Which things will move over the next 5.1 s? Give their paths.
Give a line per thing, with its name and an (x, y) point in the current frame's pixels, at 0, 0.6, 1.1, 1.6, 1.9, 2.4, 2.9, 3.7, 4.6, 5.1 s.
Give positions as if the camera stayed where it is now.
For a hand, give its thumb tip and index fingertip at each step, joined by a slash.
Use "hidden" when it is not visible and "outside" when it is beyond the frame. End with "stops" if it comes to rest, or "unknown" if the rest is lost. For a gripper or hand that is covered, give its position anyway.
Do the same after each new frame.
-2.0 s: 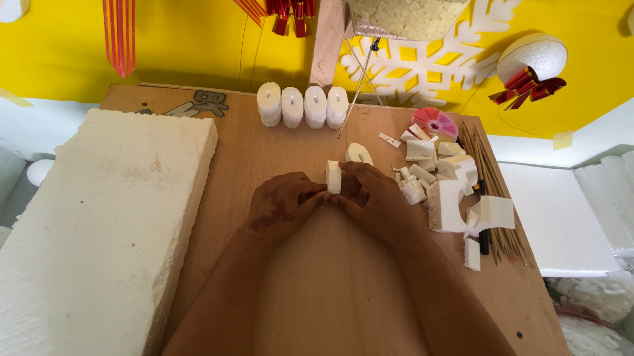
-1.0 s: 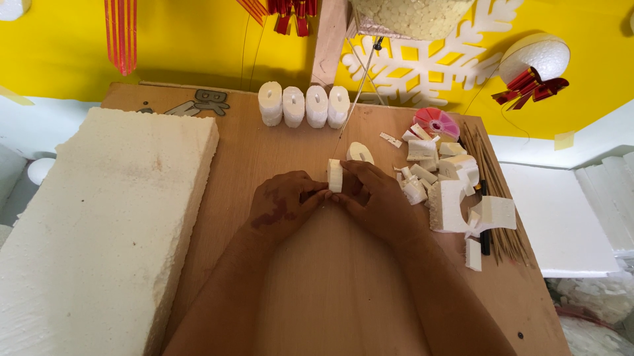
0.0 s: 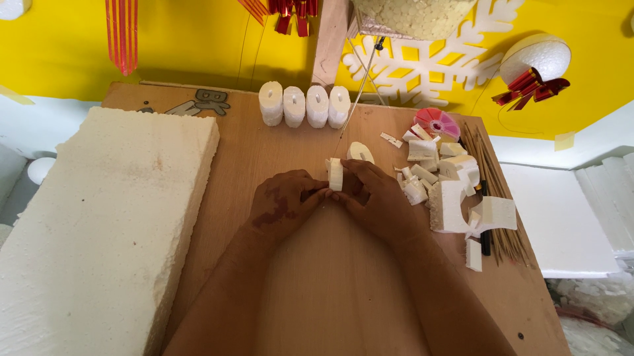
white oval foam ring: (336, 175) (335, 174) (336, 175) (335, 174) (336, 173) (335, 172) (336, 171) (335, 169) (335, 167) (350, 174)
thin white foam shaving: hidden (324, 167) (327, 166) (325, 167) (325, 166) (324, 165) (323, 164) (322, 164) (322, 161) (299, 164)
left hand: (325, 187)/(327, 180) (315, 180)/(315, 169) (318, 167)/(321, 158) (318, 163)/(321, 159) (317, 162)/(319, 158) (315, 160)/(318, 159) (313, 159)/(315, 159) (314, 159)/(317, 159) (311, 157)/(312, 153) (296, 168)/(294, 168)
right hand: (340, 195)/(343, 162) (339, 196)/(343, 163) (340, 196)/(343, 163) (337, 193)/(342, 161) (339, 193)/(343, 161) (338, 191)/(343, 160) (338, 188)/(343, 160) (336, 187)/(343, 159) (336, 185)/(345, 156) (355, 187)/(357, 164)

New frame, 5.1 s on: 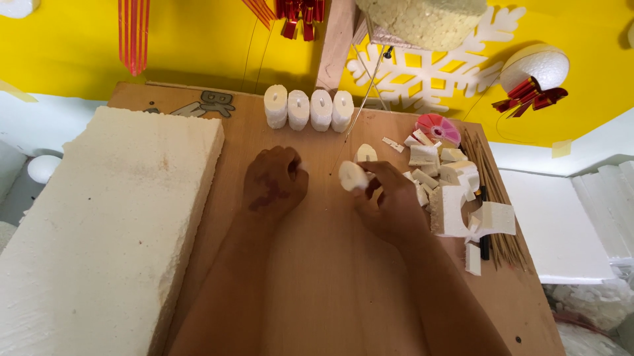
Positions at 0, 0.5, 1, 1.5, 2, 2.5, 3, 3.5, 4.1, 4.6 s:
white oval foam ring: (353, 177) (367, 187) (351, 201) (354, 195) (356, 196) (348, 196) (351, 196) (346, 201) (395, 115) (362, 119)
thin white foam shaving: (303, 166) hidden hidden hidden hidden hidden hidden hidden (304, 184) (304, 184)
left hand: (299, 170)/(297, 170) (316, 217)/(310, 198) (339, 212)/(350, 192) (339, 216)/(336, 170) (341, 212)/(340, 170) (349, 214)/(343, 175) (348, 214)/(345, 175) (337, 212)/(331, 177) (291, 166)/(290, 160) (287, 166)/(289, 159)
right hand: (358, 190)/(360, 167) (392, 185)/(362, 183) (379, 191)/(347, 195) (354, 210)/(361, 184) (366, 197)/(367, 187) (364, 194)/(360, 186) (362, 198)/(361, 185) (355, 225)/(363, 169) (390, 127)/(400, 97) (367, 124)/(368, 104)

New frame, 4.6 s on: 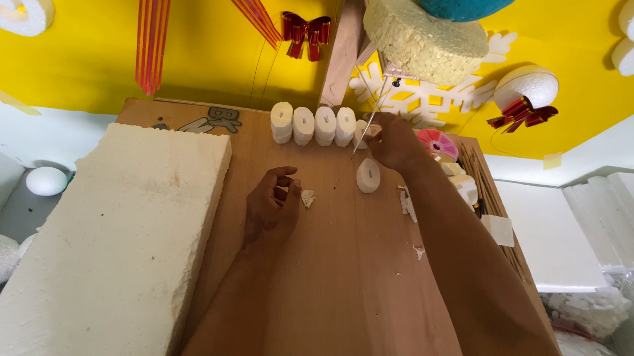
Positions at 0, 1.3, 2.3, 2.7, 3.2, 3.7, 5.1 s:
white oval foam ring: (369, 175) (366, 216) (362, 212) (361, 222) (373, 227) (360, 216) (347, 198)
left hand: (294, 181)/(295, 174) (350, 228)/(354, 208) (347, 229)/(351, 208) (355, 247)/(348, 226) (359, 240)/(362, 212) (350, 229)/(339, 222) (315, 197)/(314, 196)
right hand: (368, 139)/(368, 119) (394, 226)/(378, 200) (385, 211)/(388, 198) (359, 247)/(368, 203) (397, 218)/(373, 203) (375, 219)/(373, 199) (354, 220)/(356, 185)

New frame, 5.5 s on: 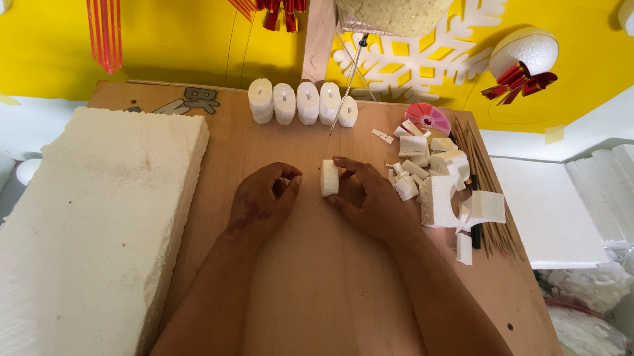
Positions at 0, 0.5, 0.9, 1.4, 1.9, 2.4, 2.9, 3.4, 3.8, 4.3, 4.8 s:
left hand: (296, 177)/(297, 177) (307, 188)/(310, 184) (306, 189)/(309, 184) (306, 188)/(309, 185) (306, 189)/(309, 185) (305, 189)/(309, 184) (317, 198)/(315, 187) stops

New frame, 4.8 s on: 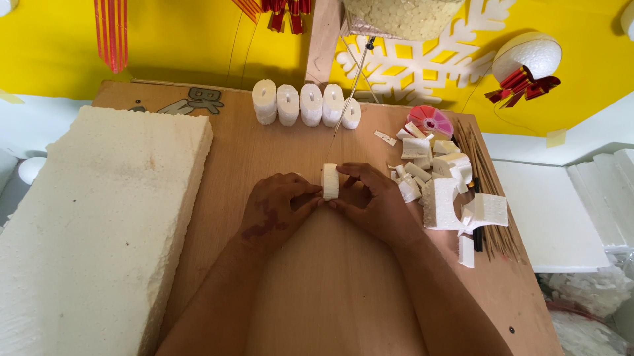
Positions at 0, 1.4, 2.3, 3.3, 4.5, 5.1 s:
left hand: (319, 196)/(319, 187) (300, 193)/(314, 177) stops

